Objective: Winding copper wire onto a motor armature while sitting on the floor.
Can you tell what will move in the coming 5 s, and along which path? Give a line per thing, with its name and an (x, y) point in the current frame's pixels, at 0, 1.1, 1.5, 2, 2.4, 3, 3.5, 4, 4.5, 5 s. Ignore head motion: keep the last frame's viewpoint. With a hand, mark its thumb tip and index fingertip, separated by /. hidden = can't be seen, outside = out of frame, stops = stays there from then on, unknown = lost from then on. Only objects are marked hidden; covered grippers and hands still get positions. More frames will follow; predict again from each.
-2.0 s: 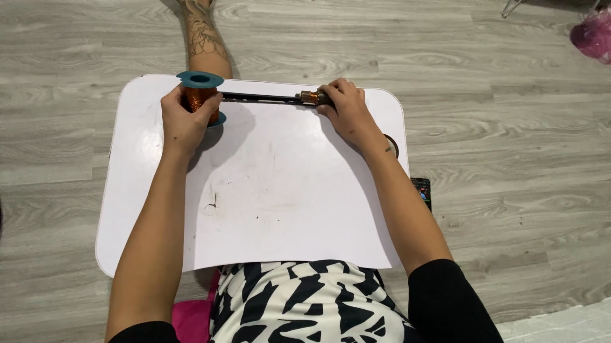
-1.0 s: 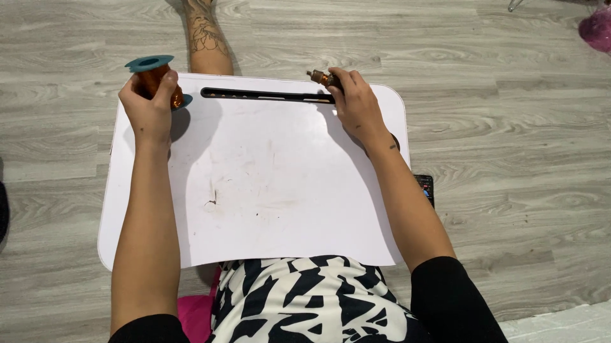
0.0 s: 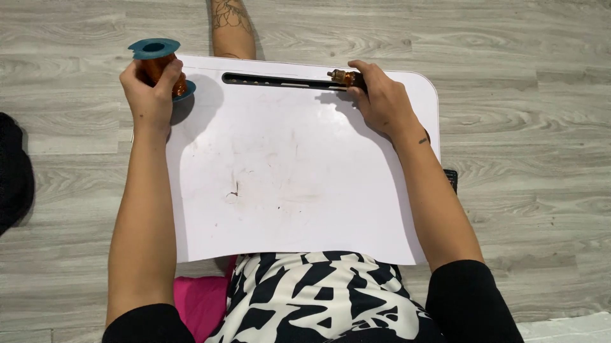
teal spool of copper wire: (162, 70) (130, 63) (118, 63) (111, 60) (107, 58) (77, 60) (73, 65) (72, 67) (51, 74) (58, 65)
motor armature: (356, 79) (363, 74) (369, 69) (392, 62) (399, 61) (387, 90) (401, 80) (414, 66) (403, 73) (359, 76)
left hand: (178, 65)/(171, 58) (148, 54)/(138, 50) (130, 53)/(119, 46) (117, 46)/(110, 45) (110, 44)/(99, 46) (74, 44)/(66, 47) (74, 48)/(67, 50) (76, 49)/(67, 53) (41, 54)/(44, 59) (45, 46)/(47, 54)
right hand: (352, 90)/(352, 63) (359, 85)/(362, 67) (359, 75)/(374, 58) (370, 69)/(390, 58) (378, 65)/(394, 46) (372, 99)/(372, 81) (379, 87)/(381, 70) (393, 70)/(394, 54) (384, 78)/(392, 61) (350, 88)/(349, 66)

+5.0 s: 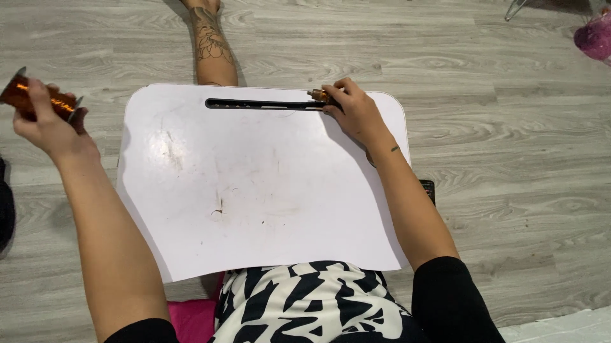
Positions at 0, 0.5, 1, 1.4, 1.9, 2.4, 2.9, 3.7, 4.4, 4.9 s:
teal spool of copper wire: (42, 99) (148, 97) (238, 127) (243, 129) (251, 156) (257, 174) (233, 131) (244, 186) (244, 139) (239, 153)
left hand: (31, 82)/(31, 89) (174, 89)/(160, 86) (263, 140)/(249, 123) (265, 142)/(255, 124) (256, 181)/(251, 134) (259, 197)/(250, 164) (247, 145)/(224, 121) (249, 205)/(234, 180) (255, 155)/(234, 132) (243, 177)/(232, 137)
right hand: (325, 108)/(323, 88) (315, 114)/(306, 84) (266, 147)/(274, 128) (262, 139)/(262, 132) (273, 150)/(273, 149) (267, 146)/(267, 145) (263, 146)/(264, 145) (260, 148)/(258, 144) (259, 149)/(258, 148) (261, 148)/(261, 141)

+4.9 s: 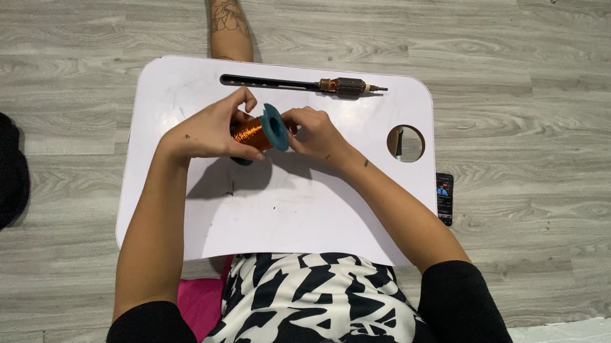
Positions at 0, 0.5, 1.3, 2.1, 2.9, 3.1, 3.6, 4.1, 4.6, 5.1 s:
teal spool of copper wire: (256, 133) (277, 143) (285, 96) (286, 91) (257, 79) (236, 65) (224, 67) (204, 56) (180, 54) (170, 53)
motor armature: (349, 87) (349, 87) (349, 87) (349, 87) (345, 81) (342, 86) (348, 80) (345, 88) (346, 85) (349, 102)
left hand: (258, 159)/(249, 116) (285, 166)/(269, 131) (281, 120)/(274, 101) (302, 95)/(291, 88) (277, 79)/(266, 70) (257, 62)/(243, 62) (240, 63)/(235, 57) (222, 50)/(213, 48) (198, 48)/(189, 43) (186, 47)/(179, 42)
right hand: (278, 130)/(278, 123) (289, 111)/(289, 110) (294, 104)/(294, 105) (311, 99)/(305, 94) (334, 91)/(334, 67) (335, 95)/(330, 73) (339, 85)/(340, 70) (336, 95)/(337, 80) (347, 82)/(338, 67) (354, 99)/(345, 81)

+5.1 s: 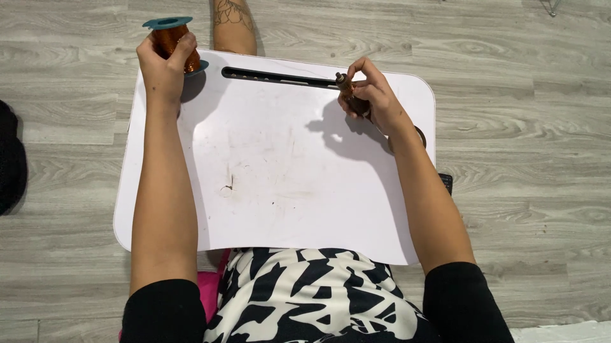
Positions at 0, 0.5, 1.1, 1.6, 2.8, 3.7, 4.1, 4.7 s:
motor armature: (354, 98) (355, 98) (367, 88) (368, 103) (324, 84) (318, 79) (313, 76) (311, 77)
right hand: (359, 95)/(351, 78) (351, 84)/(342, 91) (365, 69)/(359, 67) (358, 85)/(359, 89) (312, 105)/(327, 58) (315, 92)/(323, 63) (313, 92)/(319, 61) (320, 86)/(321, 67)

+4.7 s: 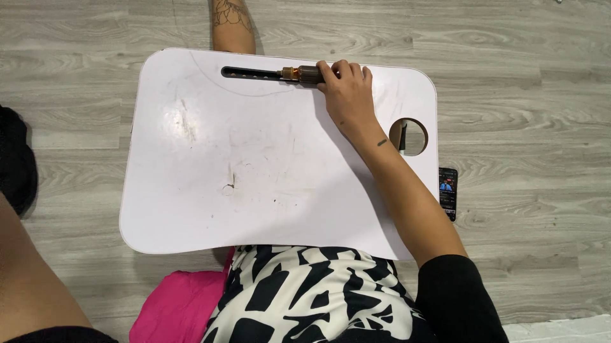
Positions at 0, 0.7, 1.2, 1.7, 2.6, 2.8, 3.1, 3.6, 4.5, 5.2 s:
teal spool of copper wire: hidden (265, 66) (260, 104) (274, 167) (259, 114) (254, 112) (262, 148) (279, 165) (265, 106) (258, 104)
left hand: (235, 11)/outside (298, 83)/(284, 58) (272, 131)/(270, 89) (275, 181)/(274, 137) (269, 131)/(254, 95) (258, 130)/(253, 88) (261, 161)/(262, 114) (282, 181)/(272, 150) (279, 118)/(272, 106) (278, 115)/(270, 98)
right hand: (320, 83)/(320, 63) (308, 113)/(307, 84) (304, 122)/(312, 124) (299, 123)/(301, 125) (287, 131)/(292, 135) (287, 136)/(293, 135) (286, 141)/(289, 138) (296, 121)/(296, 119) (290, 122)/(286, 122) (301, 101)/(286, 81)

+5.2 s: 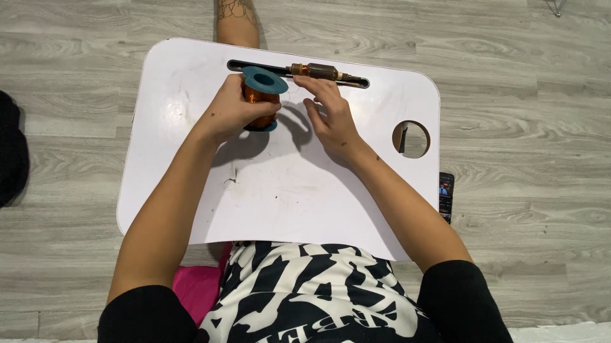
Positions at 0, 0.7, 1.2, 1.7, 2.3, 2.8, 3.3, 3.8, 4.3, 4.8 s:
teal spool of copper wire: (262, 99) (268, 106) (263, 104) (273, 113) (217, 78) (195, 81) (257, 110) (221, 96) (230, 102) (253, 109)
left hand: (281, 111)/(273, 94) (289, 125)/(284, 111) (285, 118)/(283, 109) (289, 124)/(293, 114) (235, 82)/(227, 65) (216, 86)/(210, 69) (277, 122)/(272, 110) (242, 110)/(235, 108) (246, 116)/(240, 106) (266, 133)/(265, 110)
right hand: (305, 98)/(291, 77) (305, 99)/(287, 78) (305, 97)/(303, 82) (300, 107)/(296, 83) (303, 113)/(291, 100) (295, 115)/(292, 116) (281, 119)/(280, 105) (279, 121)/(292, 138) (282, 123)/(271, 102) (278, 120)/(278, 122)

